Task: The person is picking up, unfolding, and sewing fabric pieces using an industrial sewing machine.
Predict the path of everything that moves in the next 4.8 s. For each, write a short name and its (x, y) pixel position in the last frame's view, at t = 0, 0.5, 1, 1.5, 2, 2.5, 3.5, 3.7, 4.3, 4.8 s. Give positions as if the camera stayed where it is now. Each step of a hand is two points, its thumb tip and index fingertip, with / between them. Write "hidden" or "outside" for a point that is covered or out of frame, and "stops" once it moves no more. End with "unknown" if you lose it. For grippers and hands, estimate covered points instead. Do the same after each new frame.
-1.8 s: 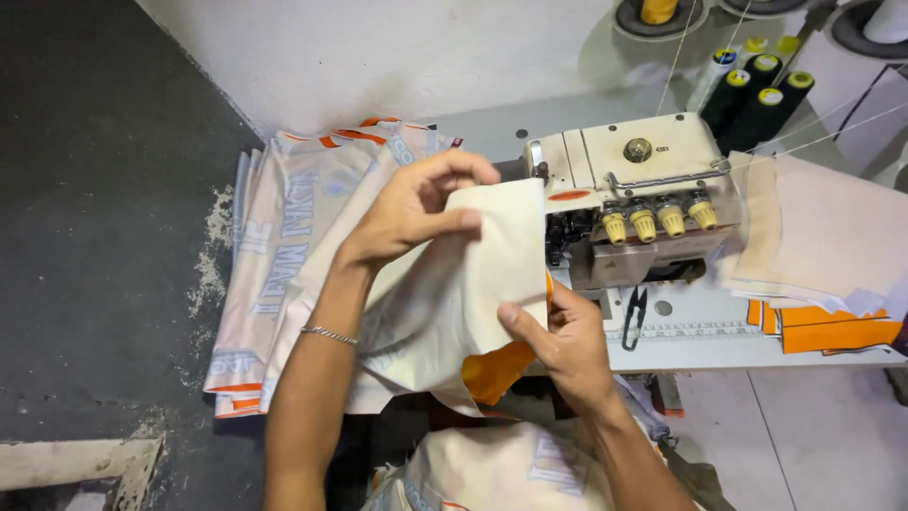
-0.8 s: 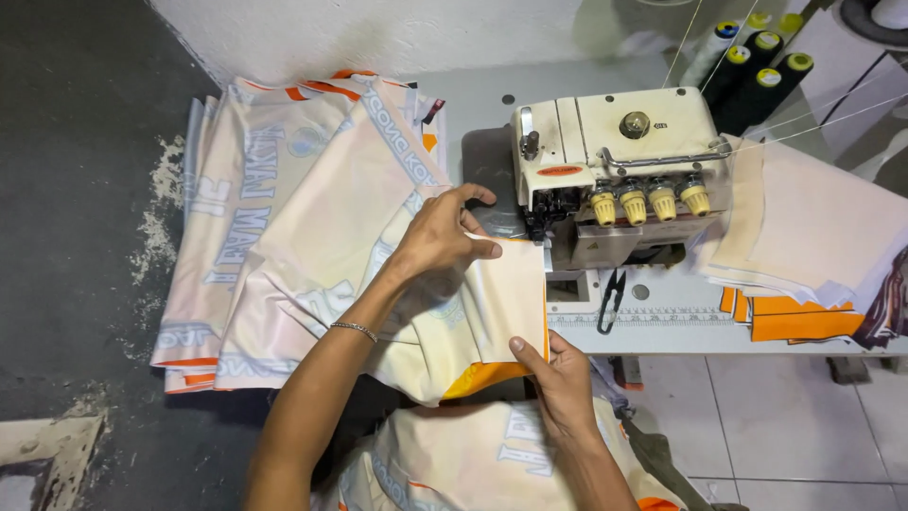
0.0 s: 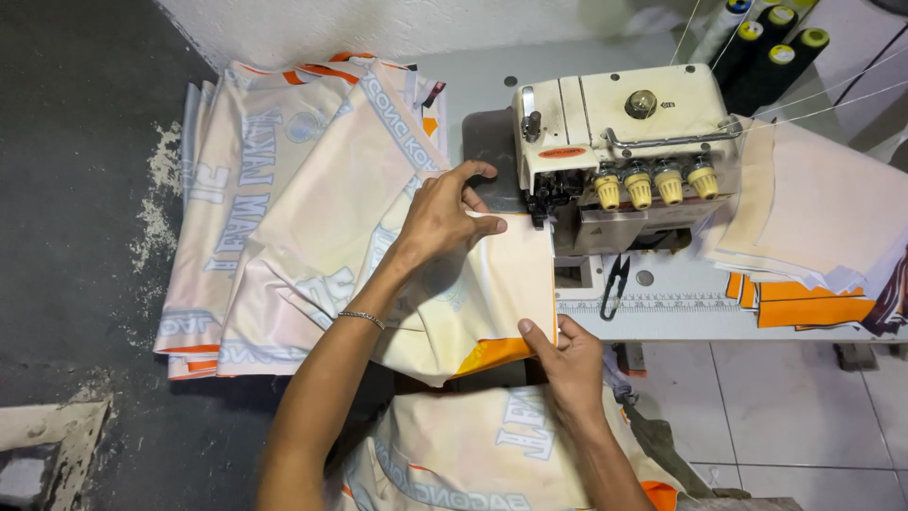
left hand: (500, 228)/(494, 175) (504, 228)/(496, 182) (539, 280)/(526, 238) (533, 252)/(514, 171) (528, 232)/(516, 166) (495, 164)/(494, 119) (484, 225)/(494, 211) (472, 231)/(491, 208) (473, 232)/(493, 208) (482, 209)/(501, 185)
right hand: (521, 321)/(526, 319) (530, 331)/(533, 321) (530, 324)/(538, 315) (525, 277)/(522, 273) (495, 301)/(495, 292) (487, 356)/(492, 334) (508, 304)/(515, 290) (511, 307)/(517, 292) (513, 316)/(519, 299) (524, 294)/(532, 278)

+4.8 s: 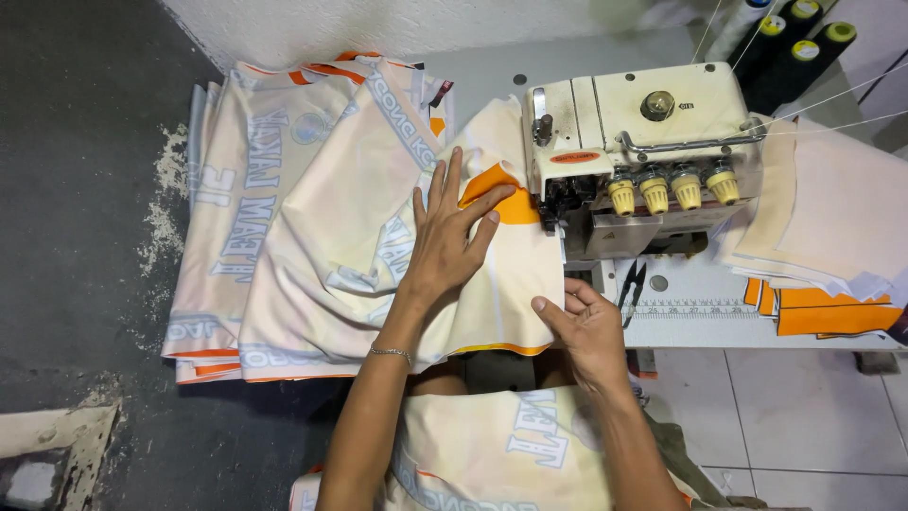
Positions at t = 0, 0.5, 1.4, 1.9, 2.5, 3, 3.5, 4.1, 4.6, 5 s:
cream jersey with orange neck lining: (383, 238) (391, 241) (389, 239) (389, 231) (390, 232) (384, 225) (370, 234) (382, 263) (368, 279) (391, 264)
left hand: (494, 215)/(513, 190) (538, 257)/(535, 235) (524, 250)/(534, 235) (524, 221)/(530, 206) (532, 254)/(531, 240) (528, 223)/(527, 205) (496, 159)/(497, 136) (554, 342)/(565, 310) (426, 276)/(437, 258) (463, 317)/(486, 235)
right hand: (537, 300)/(545, 283) (532, 321)/(555, 301) (533, 328)/(559, 303) (532, 301)/(562, 274) (527, 288)/(571, 258) (533, 251)/(565, 238) (540, 242)/(561, 245) (585, 265)/(593, 251) (552, 352)/(541, 341) (620, 284)/(636, 265)

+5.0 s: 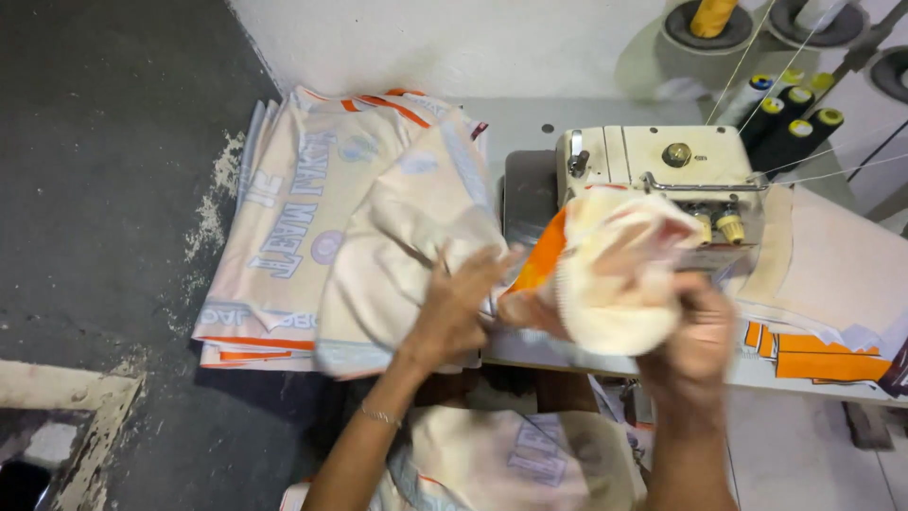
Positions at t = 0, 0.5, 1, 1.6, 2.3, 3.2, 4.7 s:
cream jersey with orange neck lining: (447, 255) (518, 334) (496, 463) stops
cream jersey with orange neck lining: (312, 206) (312, 206) (312, 206) (361, 230) (361, 220) (385, 253) (389, 235)
left hand: (483, 329)/(515, 252) (277, 356)/(295, 271) (422, 282)/(413, 279) (418, 285)/(414, 290) (418, 296)/(419, 289) (373, 396)/(381, 368) (501, 197)/(529, 169)
right hand: (637, 303)/(652, 287) (765, 341)/(758, 271) (664, 446)/(655, 454) (479, 351)/(474, 345) (459, 344)/(456, 345) (454, 234)/(445, 240) (495, 265)/(501, 204)

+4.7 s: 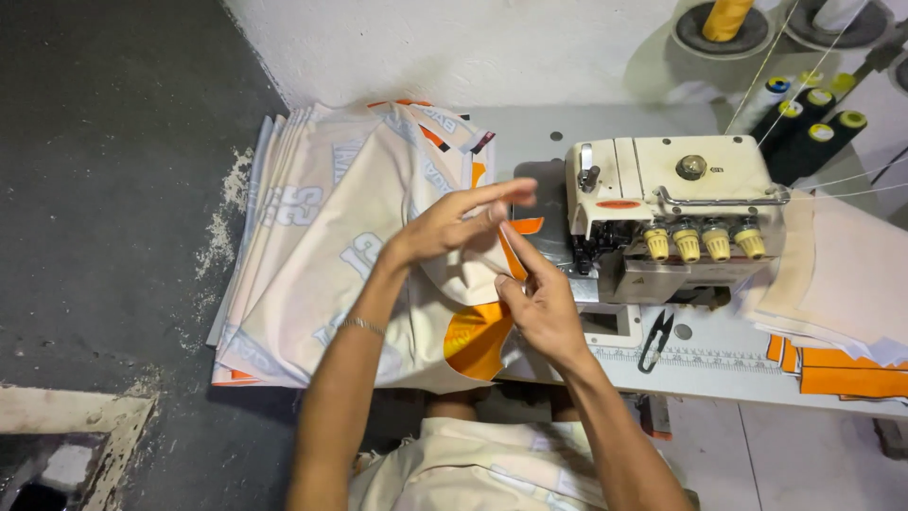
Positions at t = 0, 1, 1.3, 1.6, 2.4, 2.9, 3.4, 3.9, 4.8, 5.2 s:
cream jersey with orange neck lining: (386, 277) (421, 275) (422, 270) (420, 268) (431, 269) (432, 266) (433, 268) (429, 267) (425, 266) (421, 264)
left hand: (505, 214)/(534, 183) (526, 267)/(537, 210) (521, 250)/(524, 205) (529, 249)/(529, 202) (553, 261)/(557, 208) (568, 292)/(567, 275) (577, 311)/(569, 274) (582, 316)/(568, 277) (576, 295)/(568, 242) (566, 301)/(565, 281)
right hand: (501, 280)/(507, 219) (565, 327)/(553, 329) (549, 339)/(554, 338) (543, 348)/(547, 351) (561, 366)/(561, 348) (559, 367)/(566, 354) (559, 365)/(562, 350) (557, 365)/(561, 356) (557, 327)/(557, 318) (561, 318)/(561, 310)

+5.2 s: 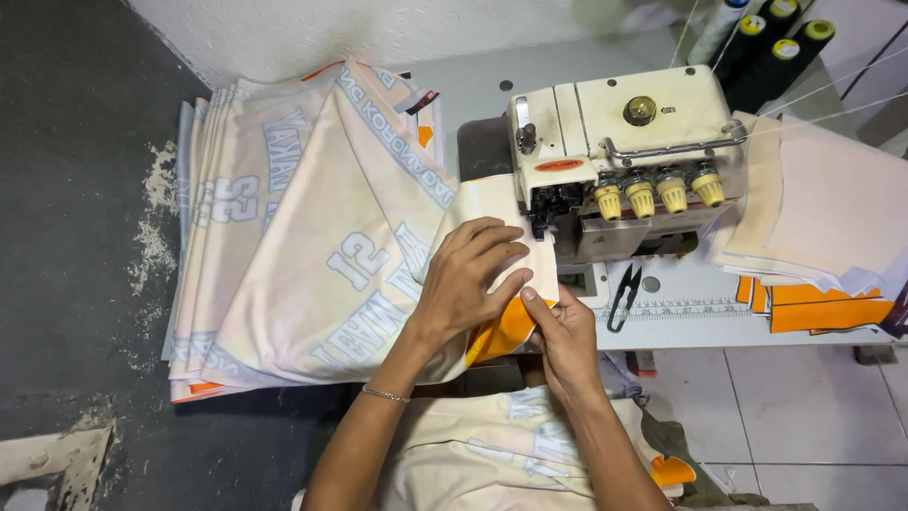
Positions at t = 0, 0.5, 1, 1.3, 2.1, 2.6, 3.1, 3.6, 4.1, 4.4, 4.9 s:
left hand: (528, 274)/(525, 253) (523, 232)/(517, 205) (478, 173)/(486, 140) (491, 251)/(484, 219) (491, 257)/(493, 214) (491, 261)/(494, 213) (486, 260)/(493, 211) (493, 257)/(498, 209) (497, 234)/(502, 187) (582, 403)/(595, 390) (446, 417)/(490, 403)
right hand: (525, 292)/(526, 282) (516, 287)/(513, 278) (478, 353)/(485, 325) (532, 289)/(535, 316) (512, 326)/(525, 313) (526, 339)/(529, 330) (527, 358)/(532, 351) (537, 359)/(541, 358) (538, 338)/(540, 339) (542, 339)/(546, 340) (550, 343)/(552, 337)

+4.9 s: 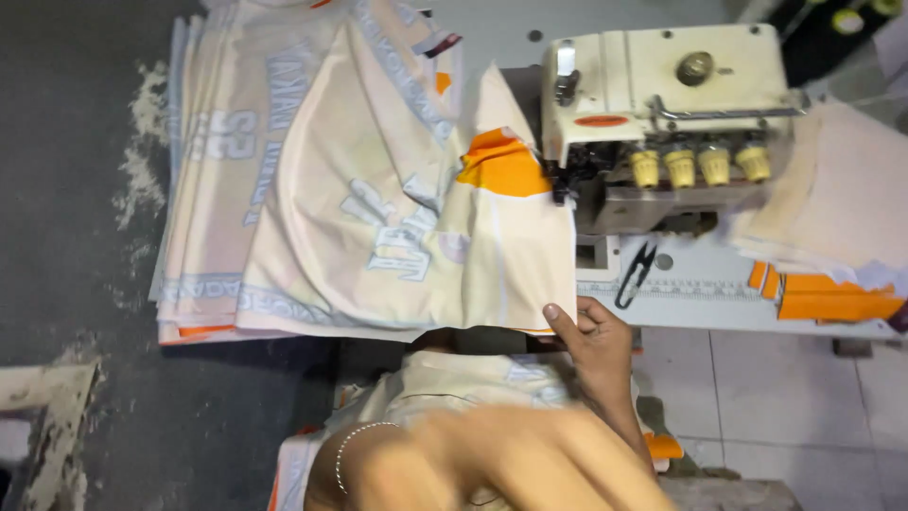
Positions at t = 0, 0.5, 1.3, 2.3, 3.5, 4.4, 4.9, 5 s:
cream jersey with orange neck lining: (383, 206) (385, 201) (389, 195) (366, 186) (415, 234) (523, 387) (495, 419) (495, 419)
left hand: (460, 373)/(505, 363) (538, 240)/(542, 212) (548, 232)/(547, 192) (476, 139)/(464, 120) (560, 316)/(589, 228) (396, 439)/(405, 396) (426, 249)/(419, 243) (421, 241)/(413, 245)
right hand: (554, 309)/(556, 303) (537, 317)/(552, 302) (539, 296)/(580, 256) (540, 279)/(542, 289) (588, 320)/(595, 323) (745, 377)/(735, 369) (613, 433)/(616, 409) (576, 418)/(577, 394)

